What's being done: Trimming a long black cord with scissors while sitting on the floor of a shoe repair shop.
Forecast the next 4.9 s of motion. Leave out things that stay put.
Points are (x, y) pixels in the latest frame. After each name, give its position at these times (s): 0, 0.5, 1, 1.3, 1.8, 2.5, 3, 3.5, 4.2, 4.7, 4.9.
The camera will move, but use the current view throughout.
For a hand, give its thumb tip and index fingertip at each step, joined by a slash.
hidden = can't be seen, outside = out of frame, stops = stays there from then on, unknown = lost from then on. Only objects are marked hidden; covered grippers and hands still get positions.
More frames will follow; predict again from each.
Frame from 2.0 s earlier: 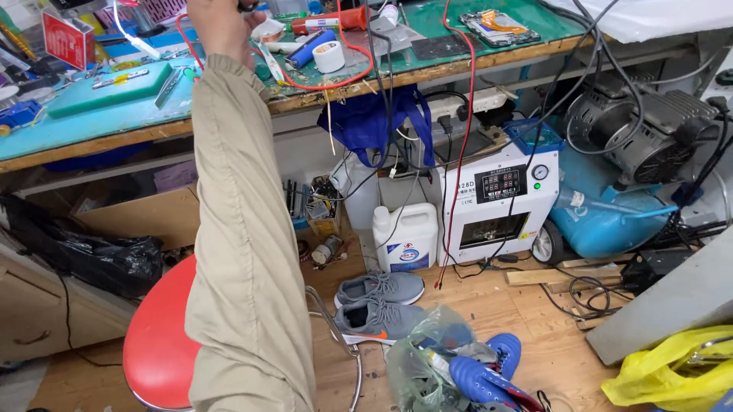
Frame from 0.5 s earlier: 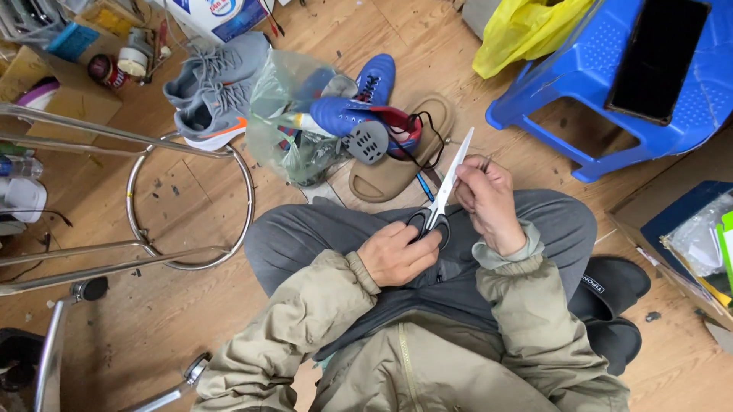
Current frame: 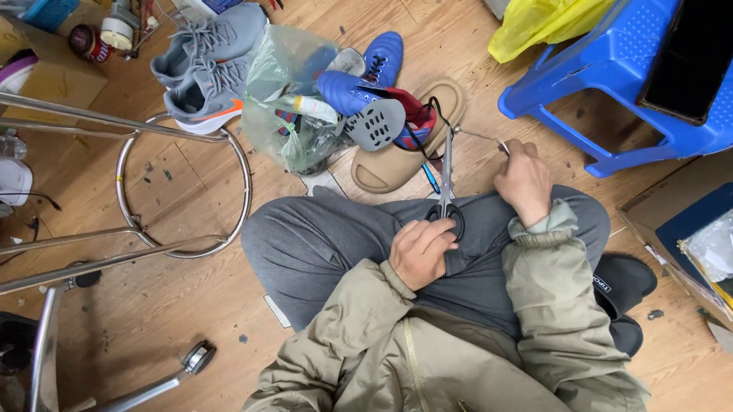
black-handled scissors: (446, 192) (460, 171) (482, 182) (471, 170) (396, 132) (450, 123) (637, 146) (730, 217) (716, 199) (707, 188) (596, 155)
long black shoelace: (435, 120) (435, 120) (435, 120) (435, 120) (430, 104) (420, 122) (480, 156) (540, 174) (589, 171) (535, 158) (488, 157)
gray perforated shoe piece: (377, 124) (377, 124) (377, 124) (381, 127) (368, 144) (371, 150) (369, 148) (369, 147) (372, 125) stops
small pointed metal tool: (504, 147) (508, 114) stops
left hand: (458, 238)/(455, 237) (463, 206)/(465, 205) (434, 169)/(437, 156) (379, 132)/(376, 119) (355, 138)/(358, 141) (371, 146)/(364, 137) (355, 144)/(361, 135) (355, 145)/(358, 135) (467, 141)/(470, 137) (445, 141)/(442, 142) (435, 144)/(431, 143)
right hand: (506, 162)/(503, 152) (474, 179)/(452, 173) (458, 202)/(456, 196) (442, 195)/(447, 185) (396, 146)/(406, 131) (428, 149)/(439, 137) (573, 175)/(596, 162) (708, 214)/(731, 199) outside (656, 196)/(685, 188) (546, 180)/(572, 159)

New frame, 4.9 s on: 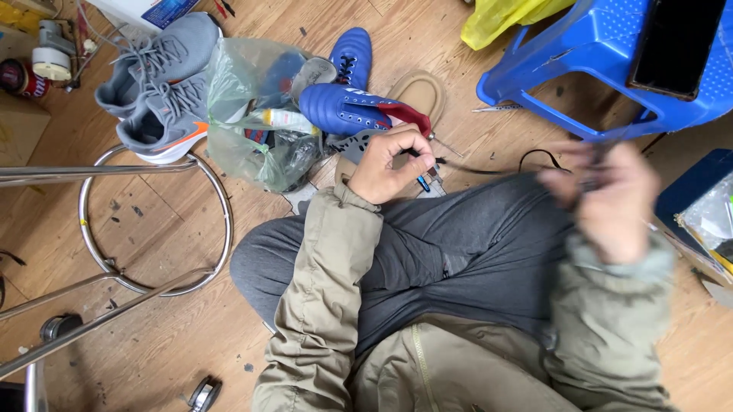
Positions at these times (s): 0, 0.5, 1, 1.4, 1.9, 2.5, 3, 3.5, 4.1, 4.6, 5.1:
black-handled scissors: (598, 154) (464, 139) (441, 141) (450, 148) (460, 193) (445, 196) (446, 198) (457, 196) (443, 193) stops
long black shoelace: (487, 171) (426, 159) (485, 144) (412, 154) (443, 146) (442, 153) (446, 154) (445, 150) (451, 149) stops
left hand: (429, 162)/(425, 162) (414, 150)/(416, 149) (417, 150)/(419, 145) (393, 143)/(401, 143) (403, 148)/(405, 147) (402, 152)/(406, 150) (405, 153)/(407, 152) (408, 155)/(411, 155) (415, 158)/(421, 161) stops
right hand: (547, 183)/(573, 161) (429, 174)/(445, 157) (414, 166)/(432, 156) (421, 169)/(439, 159) (444, 226)/(469, 198) (439, 231)/(454, 222) (441, 227)/(458, 223) (441, 230)/(453, 215) (433, 224)/(450, 213) (434, 222)/(450, 216) (433, 229)/(445, 207)

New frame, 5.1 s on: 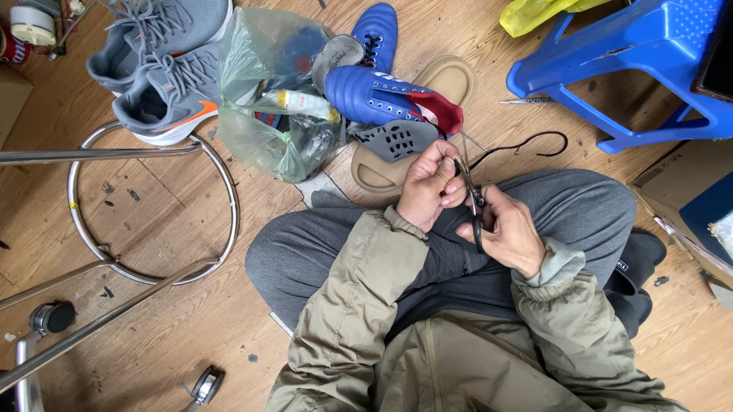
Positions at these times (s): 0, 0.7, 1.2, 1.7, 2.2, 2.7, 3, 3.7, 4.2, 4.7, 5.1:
black-handled scissors: (473, 195) (526, 164) (545, 174) (540, 183) (543, 180) (530, 210) (565, 168) (498, 150) (528, 149) (479, 142) (500, 178)
long black shoelace: (495, 150) (484, 155) (530, 145) (517, 154) (500, 152) (509, 154) (486, 177) (462, 174) (456, 165) (448, 162) (441, 163)
left hand: (450, 156)/(454, 155) (495, 167)/(463, 131) (496, 133)/(461, 103) (512, 165)/(512, 157) (475, 131)/(478, 153) (465, 137)/(486, 140) (471, 147)/(489, 144) (442, 178)/(454, 153) (426, 179)/(434, 157) (445, 174)/(448, 173) (441, 170)/(440, 141)
right hand: (458, 230)/(469, 206) (509, 189)/(548, 181) (538, 204)/(582, 196) (534, 205)/(581, 195) (538, 213)/(580, 199) (505, 213)/(516, 199) (509, 187)/(527, 172) (457, 181)/(468, 162) (479, 162)/(500, 150) (454, 148)/(470, 132) (478, 200)/(481, 185)

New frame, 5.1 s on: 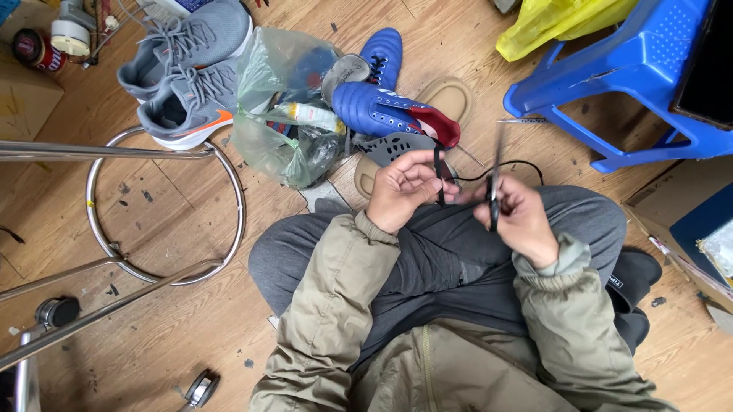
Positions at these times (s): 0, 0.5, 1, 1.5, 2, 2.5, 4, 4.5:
black-handled scissors: (494, 189) (469, 220) (472, 215) (475, 218) (469, 221) stops
left hand: (439, 180)/(439, 154) (444, 189)/(435, 137) (446, 188)/(425, 130) (451, 191)/(426, 131) (450, 196)/(424, 134) (451, 194)/(425, 132) (450, 195)/(427, 135) (452, 195)/(431, 135)
right hand: (473, 209)/(477, 195) (465, 249)/(460, 250) (468, 243)/(462, 244) (473, 247)/(466, 249) (471, 255)/(468, 260) (468, 254)/(470, 256) (466, 250)/(461, 253) (460, 251)/(465, 253)

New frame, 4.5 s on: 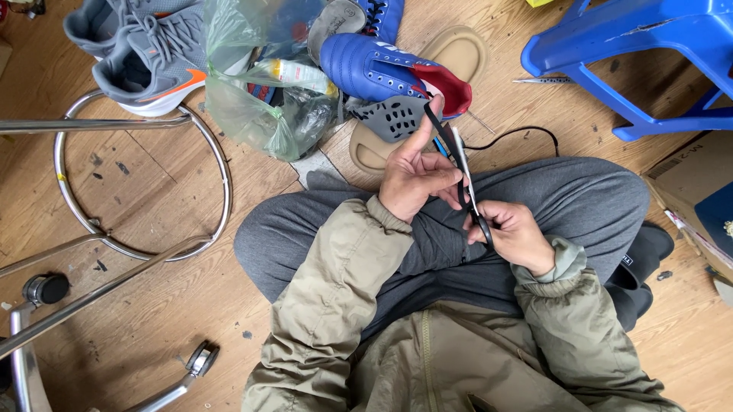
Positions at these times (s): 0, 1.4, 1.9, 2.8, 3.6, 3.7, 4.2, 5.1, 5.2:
black-handled scissors: (472, 200) (474, 193) (487, 184) (475, 194) stops
left hand: (459, 175)/(436, 103) (454, 174)/(432, 104) (453, 171)/(454, 137) (452, 154)/(455, 149) (447, 147)/(446, 144) stops
right hand: (464, 235)/(469, 236) (475, 227)/(464, 226) (490, 219)/(465, 212) (477, 235)/(459, 227) (471, 234)/(466, 234) (470, 233)/(466, 235) (467, 233)/(470, 235) stops

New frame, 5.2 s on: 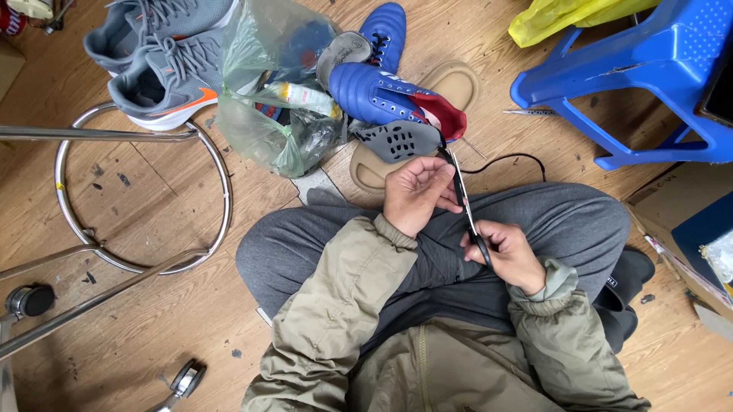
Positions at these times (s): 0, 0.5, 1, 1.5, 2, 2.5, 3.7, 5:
black-handled scissors: (470, 214) (466, 210) (465, 209) (468, 209) (465, 207) (510, 191) (476, 217) (472, 216)
left hand: (449, 167)/(448, 168) (447, 167)/(446, 168) (448, 168)/(448, 169) (447, 172)/(449, 173) (449, 170)/(448, 171) (451, 173)/(450, 169) (464, 185)/(453, 139) (462, 187)/(454, 138)
right hand: (463, 249)/(465, 253) (463, 243)/(458, 249) (460, 243)/(459, 249) (465, 242)/(465, 250) (459, 240)/(461, 245) (490, 227)/(473, 210) (471, 247)/(461, 241) (468, 255)/(469, 259)

